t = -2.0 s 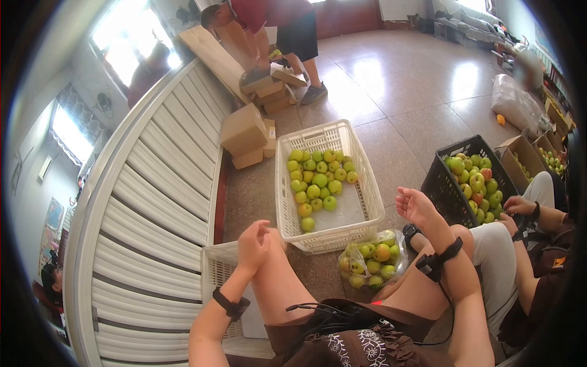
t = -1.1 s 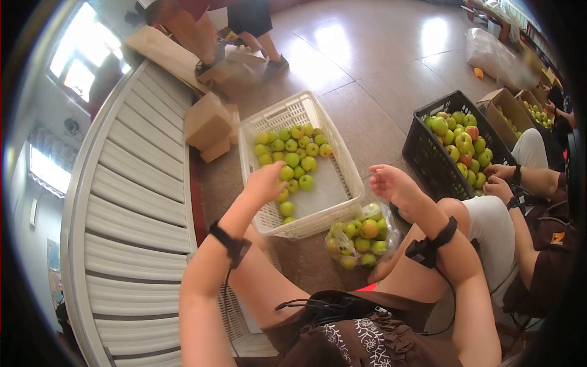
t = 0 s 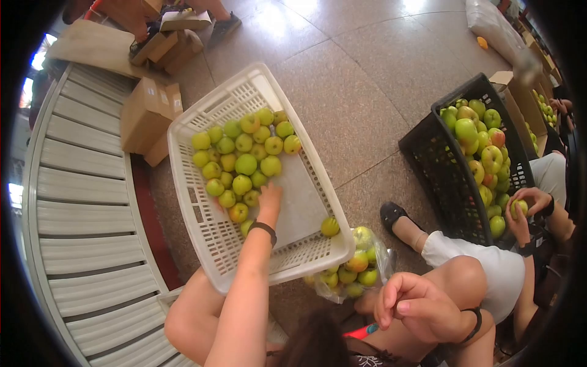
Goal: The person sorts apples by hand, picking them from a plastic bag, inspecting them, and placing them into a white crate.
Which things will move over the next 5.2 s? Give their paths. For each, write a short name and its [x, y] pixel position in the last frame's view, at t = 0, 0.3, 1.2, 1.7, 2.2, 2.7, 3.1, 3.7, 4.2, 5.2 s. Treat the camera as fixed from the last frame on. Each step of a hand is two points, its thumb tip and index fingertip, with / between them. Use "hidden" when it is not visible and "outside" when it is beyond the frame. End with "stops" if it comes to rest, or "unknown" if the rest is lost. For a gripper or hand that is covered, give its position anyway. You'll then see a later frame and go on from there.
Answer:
green apple: [280, 191] [284, 189] [270, 351] [250, 320] [247, 334] [247, 336] [272, 345] [273, 338] [249, 331] [441, 228]
left hand: [275, 206]/[278, 189] [287, 196]/[284, 180] [242, 341]/[296, 352] [217, 311]/[258, 314] [210, 333]/[252, 321] [258, 352]/[231, 327] [290, 360]/[220, 356] [293, 355]/[238, 338] [220, 349]/[243, 315] [247, 345]/[239, 311]
right hand: [399, 305]/[390, 305] [400, 302]/[389, 297] [371, 289]/[360, 280] [348, 282]/[339, 276] [334, 290]/[325, 285] [331, 293]/[323, 286] [297, 351]/[281, 321] [283, 350]/[268, 316] [293, 345]/[277, 327] [474, 212]/[440, 201]

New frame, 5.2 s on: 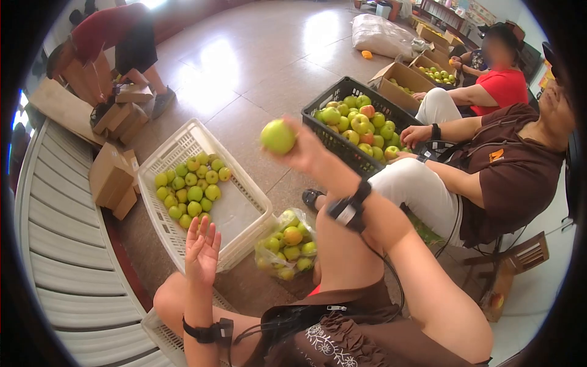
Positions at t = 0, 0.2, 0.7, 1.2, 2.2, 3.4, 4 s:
green apple: [278, 137] [329, 93] [351, 94] [343, 97] stops
bright green apple: [213, 252] [213, 252] [213, 252] [213, 252] [213, 252] hidden [232, 213]
left hand: [202, 239]/[195, 218] [197, 239]/[191, 224] [188, 222]/[193, 213] [189, 206]/[191, 205] [191, 237]/[178, 234] [228, 260]/[222, 256] [235, 205]/[231, 215]
right hand: [284, 120]/[273, 128] [333, 82]/[329, 85] [346, 94]/[362, 89] [341, 96]/[354, 94] [242, 187]/[232, 185] [252, 170]/[246, 173] [251, 166]/[246, 167]

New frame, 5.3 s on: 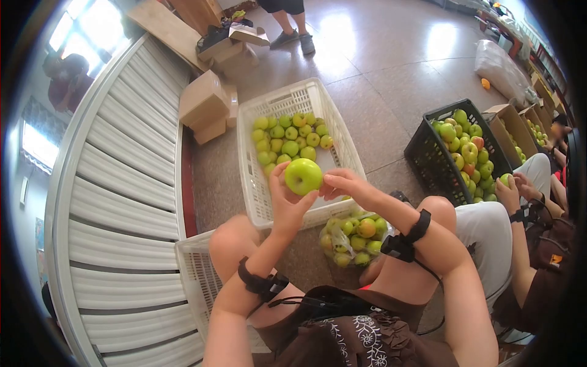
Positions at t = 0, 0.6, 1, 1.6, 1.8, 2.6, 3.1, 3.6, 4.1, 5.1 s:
bright green apple: [304, 176] [301, 181] [304, 182] [294, 180] [297, 182] [305, 183] [289, 181] [292, 181] [325, 188] [477, 126]
left hand: [311, 188]/[292, 163] [280, 178]/[312, 174] [284, 182]/[319, 177] [272, 178]/[307, 178] [275, 179]/[310, 180] [286, 181]/[317, 176] [268, 179]/[301, 180] [271, 179]/[304, 180] [316, 192]/[320, 173] [295, 179]/[309, 170]
right hand: [325, 177]/[319, 188] [322, 187]/[324, 184] [324, 184]/[325, 181] [335, 180]/[337, 178] [339, 175]/[344, 173] [326, 187]/[328, 183] [325, 192]/[328, 192] [331, 184]/[331, 188] [322, 206]/[319, 165] [471, 128]/[484, 123]

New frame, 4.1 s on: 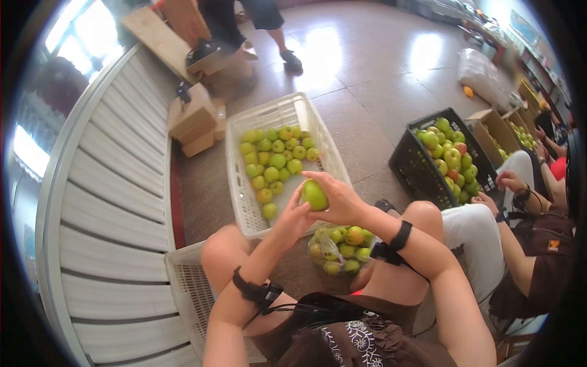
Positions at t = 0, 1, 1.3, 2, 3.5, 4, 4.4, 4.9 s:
bright green apple: [314, 195] [459, 132] [449, 129] hidden hidden hidden hidden hidden
green apple with red blush: [252, 171] [252, 171] [252, 171] [252, 171] [252, 171] [252, 171] [252, 166] [273, 138]
left hand: [306, 198]/[309, 181] [286, 186]/[298, 178] [294, 175]/[298, 170] [283, 185]/[294, 177] [292, 200]/[296, 194] [286, 178]/[282, 170] [258, 170]/[259, 166] [282, 153]/[283, 138]
right hand: [312, 211]/[308, 172] [453, 135]/[465, 129] [448, 136]/[453, 123] [434, 124]/[437, 120] [330, 183]/[341, 182] [341, 208]/[341, 203] [338, 210]/[339, 207] [335, 206]/[336, 203]

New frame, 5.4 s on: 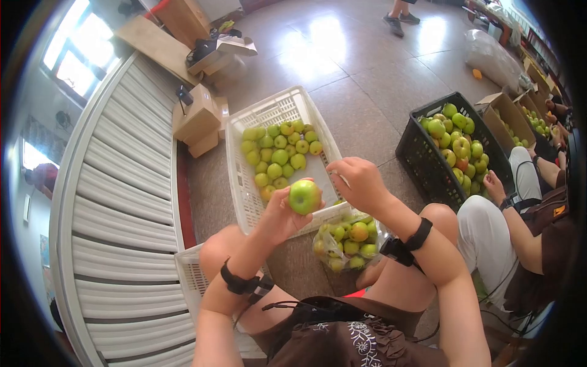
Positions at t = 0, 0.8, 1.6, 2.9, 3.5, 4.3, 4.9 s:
green apple with red blush: [305, 197] [299, 194] [299, 197] [304, 190] [325, 171] [449, 96] [458, 125]
left hand: [289, 185]/[309, 179] [302, 197]/[294, 182] [299, 198]/[295, 196] [305, 194]/[302, 193] [340, 228]/[337, 230] [345, 236]/[339, 240] [345, 243]/[346, 238]
right hand: [335, 178]/[333, 170] [308, 207]/[299, 177] [309, 209]/[302, 180] [315, 197]/[308, 174] [331, 181]/[327, 158] [437, 108]/[453, 87] [451, 131]/[462, 121]

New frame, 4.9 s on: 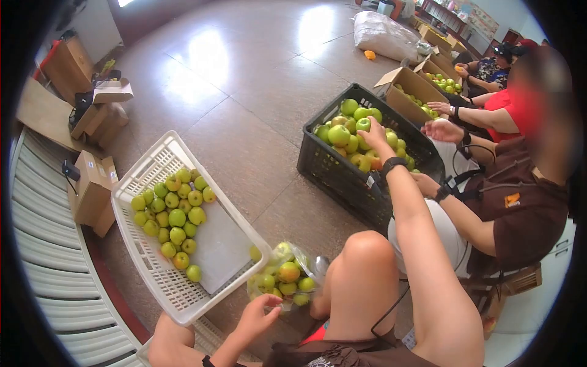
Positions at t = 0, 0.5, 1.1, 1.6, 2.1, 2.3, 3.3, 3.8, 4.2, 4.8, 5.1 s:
yellow-green apple: [169, 250] [169, 250] [169, 250] [166, 250] [186, 295] [229, 306] [230, 297] [236, 288] [231, 290] [363, 125] [373, 142]
left hand: [279, 309]/[277, 302] [274, 308]/[270, 302] [160, 324]/[158, 326] [155, 320]/[144, 318] [193, 332]/[159, 321] [242, 332]/[204, 305] [200, 291]/[245, 302] [207, 293]/[260, 315] [207, 289]/[241, 287] [223, 293]/[234, 287] [226, 291]/[236, 286]
right hand: [357, 132]/[369, 117] [347, 115]/[348, 105] [175, 255]/[175, 243] [167, 259]/[159, 246] [195, 314]/[170, 282] [225, 312]/[215, 306] [226, 302]/[217, 292] [229, 277]/[220, 288] [227, 304]/[216, 286] [365, 116]/[361, 118] [365, 138]/[374, 136]

